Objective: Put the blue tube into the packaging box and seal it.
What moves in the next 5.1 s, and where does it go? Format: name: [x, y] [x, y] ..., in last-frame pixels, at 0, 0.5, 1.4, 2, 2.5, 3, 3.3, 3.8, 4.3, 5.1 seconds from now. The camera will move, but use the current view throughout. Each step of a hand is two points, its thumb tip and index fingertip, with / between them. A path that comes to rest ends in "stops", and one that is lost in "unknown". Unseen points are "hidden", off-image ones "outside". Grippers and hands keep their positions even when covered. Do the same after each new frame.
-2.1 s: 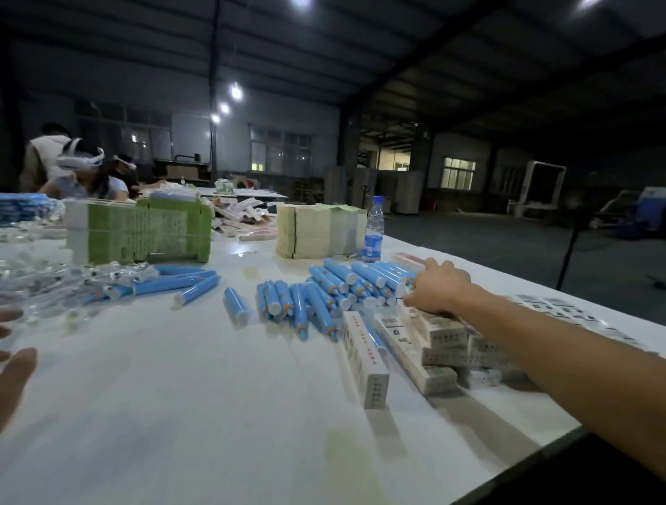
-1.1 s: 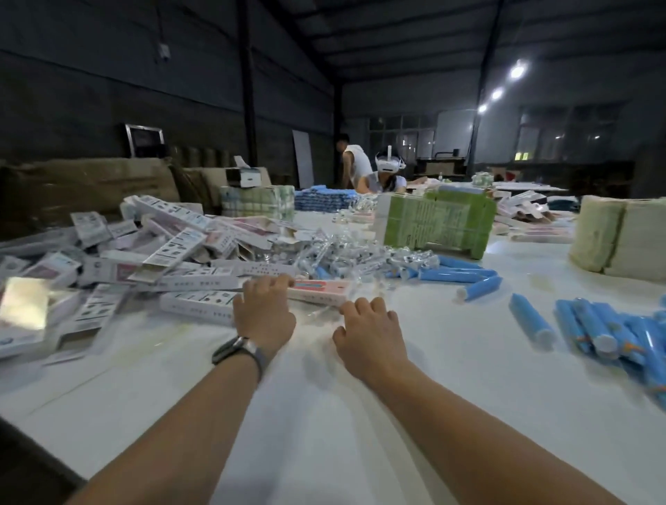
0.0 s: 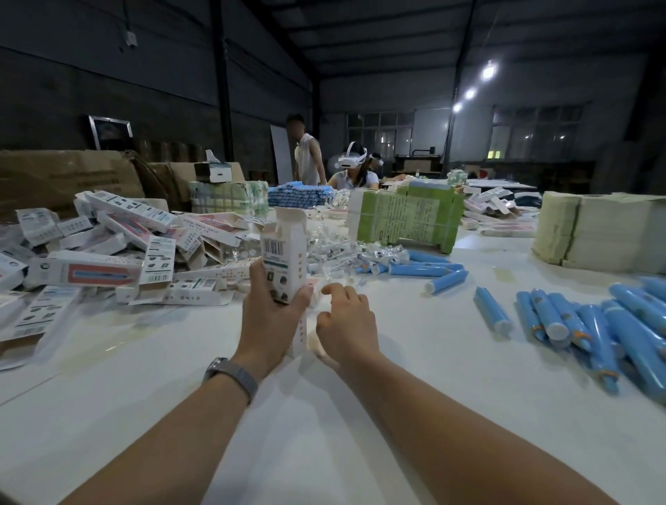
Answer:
white printed packaging box: [288, 276] [325, 283] [325, 286] [328, 290] [327, 293] [326, 293] [327, 294] [329, 294] [329, 294] [306, 283]
blue tube: [492, 310] [468, 295] [424, 267] [366, 170] [340, 182] [332, 205] [327, 211] [324, 221] hidden hidden
left hand: [309, 286]/[281, 268] [320, 273]/[330, 261] [336, 288]/[332, 271] [336, 287]/[332, 274] [337, 288]/[332, 276] [336, 285]/[332, 274] [337, 284]/[332, 273] [335, 284]/[333, 273] [336, 285]/[334, 275] [312, 278]/[306, 274]
right hand: [328, 310]/[324, 288] [460, 297]/[465, 276] [430, 313]/[432, 296] [342, 187]/[363, 157] [333, 167]/[347, 136] [323, 179]/[332, 159] [318, 197]/[325, 148] [321, 194]/[320, 175] [324, 227]/[327, 231] [352, 221]/[344, 219]

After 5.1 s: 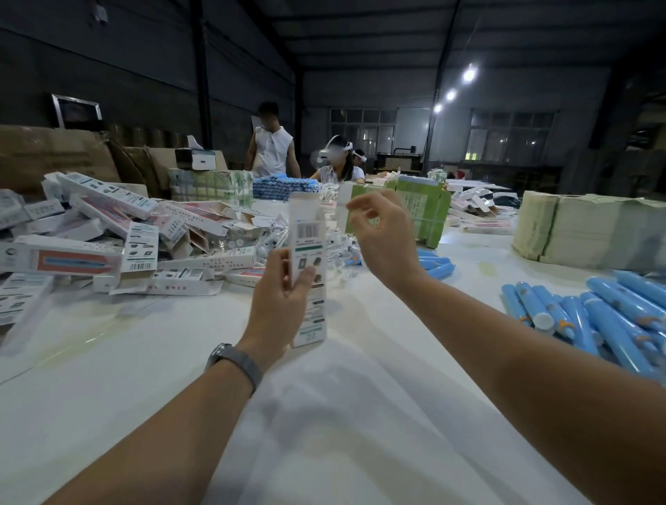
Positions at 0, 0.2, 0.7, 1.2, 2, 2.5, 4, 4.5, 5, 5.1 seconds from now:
white printed packaging box: [307, 271] [285, 264] [286, 256] [303, 264] [330, 277] [328, 276] [328, 285] stops
clear-wrapped brush head: hidden hidden [341, 264] [334, 200] [342, 180] hidden hidden hidden hidden hidden
left hand: [309, 267]/[303, 263] [285, 263]/[274, 259] [288, 260]/[275, 256] [304, 269]/[293, 264] [334, 273]/[325, 266] [330, 274]/[323, 264] [316, 246]/[324, 224] stops
right hand: [352, 210]/[344, 207] [347, 248]/[339, 240] [350, 281]/[342, 282] [348, 213]/[343, 195] [340, 197]/[348, 153] [337, 217]/[337, 217] [340, 226]/[338, 222] [341, 229]/[338, 238] [336, 228]/[340, 207] [337, 228]/[334, 215]

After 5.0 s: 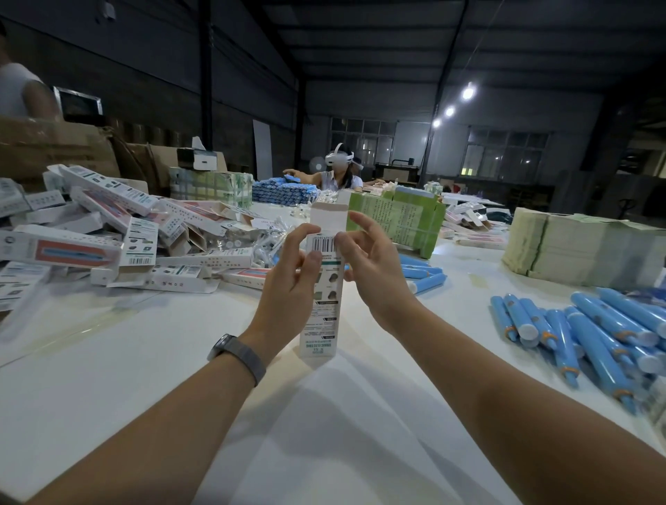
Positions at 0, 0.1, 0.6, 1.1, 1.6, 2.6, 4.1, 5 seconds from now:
left hand: [315, 248]/[324, 226] [317, 247]/[323, 224] [320, 250]/[318, 214] [318, 250]/[322, 226] [321, 251]/[320, 231] [316, 244]/[316, 225] [314, 241]/[314, 229] [314, 241]/[315, 233]
right hand: [336, 232]/[340, 213] [336, 233]/[334, 220] [336, 237]/[330, 233] [326, 230]/[323, 232] [325, 237]/[318, 231] [326, 237]/[319, 232] [325, 231]/[317, 232] [324, 233]/[341, 236]

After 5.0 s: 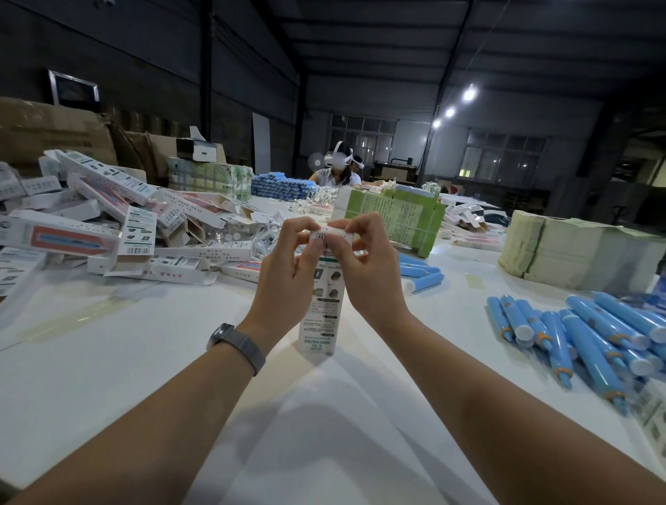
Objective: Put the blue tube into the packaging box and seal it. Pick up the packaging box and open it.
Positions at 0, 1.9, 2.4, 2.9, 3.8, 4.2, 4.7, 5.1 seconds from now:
white printed packaging box: [243, 271] [243, 271] [243, 271] [243, 271] [285, 277] [263, 274] [335, 233] [311, 260]

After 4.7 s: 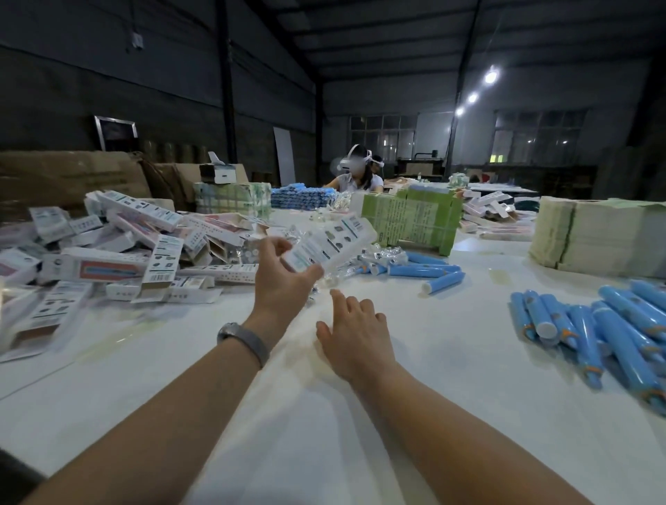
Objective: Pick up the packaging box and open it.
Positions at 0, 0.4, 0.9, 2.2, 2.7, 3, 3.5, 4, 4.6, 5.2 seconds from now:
white printed packaging box: [325, 248] [306, 274] [316, 282] [326, 280] [328, 289] [326, 288] [295, 264] [266, 259] [281, 262] [310, 275]
blue tube: [539, 314] [539, 314] hidden [358, 176] [327, 210] [319, 210] hidden hidden hidden hidden
clear-wrapped brush head: hidden hidden hidden hidden hidden hidden hidden [300, 302] [312, 259] [331, 200]
left hand: [320, 266]/[293, 249] [322, 299]/[311, 282] [321, 297]/[325, 283] [332, 302]/[331, 287] [335, 304]/[331, 288] [334, 301]/[331, 283] [302, 283]/[292, 278] [279, 275]/[265, 272] [291, 279]/[278, 276] [316, 294]/[307, 286]
right hand: [322, 319]/[335, 289] [327, 334]/[318, 292] [487, 301]/[493, 288] [339, 201]/[376, 124] [321, 209]/[335, 179] [313, 213]/[324, 168] [311, 243]/[305, 233] [304, 318]/[295, 300] [318, 261]/[315, 252] [330, 204]/[332, 188]

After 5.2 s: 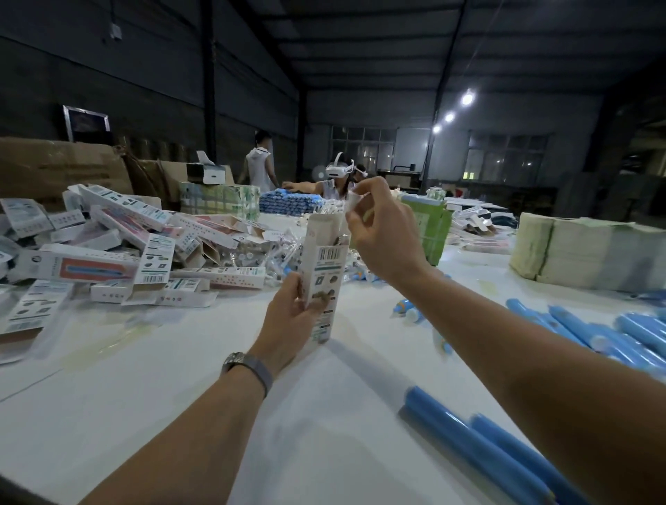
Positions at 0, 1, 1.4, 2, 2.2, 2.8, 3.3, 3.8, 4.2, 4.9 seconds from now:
white printed packaging box: [324, 279] [330, 288] [331, 291] [331, 293] [328, 295] [327, 303] stops
left hand: [325, 299]/[316, 291] [337, 293]/[337, 279] [320, 263]/[324, 229] [318, 267]/[329, 241] [313, 264]/[324, 239] [316, 265]/[322, 234] [320, 264]/[326, 236] [321, 273]/[323, 243] [318, 263]/[320, 241] [324, 260]/[318, 226]
right hand: [350, 209]/[353, 193] [334, 258]/[347, 224] [334, 262]/[350, 229] [332, 261]/[344, 248] [329, 260]/[336, 234] [331, 259]/[323, 243] [327, 260]/[322, 240] [324, 236]/[322, 244] [320, 249]/[320, 247] [324, 234]/[315, 234]

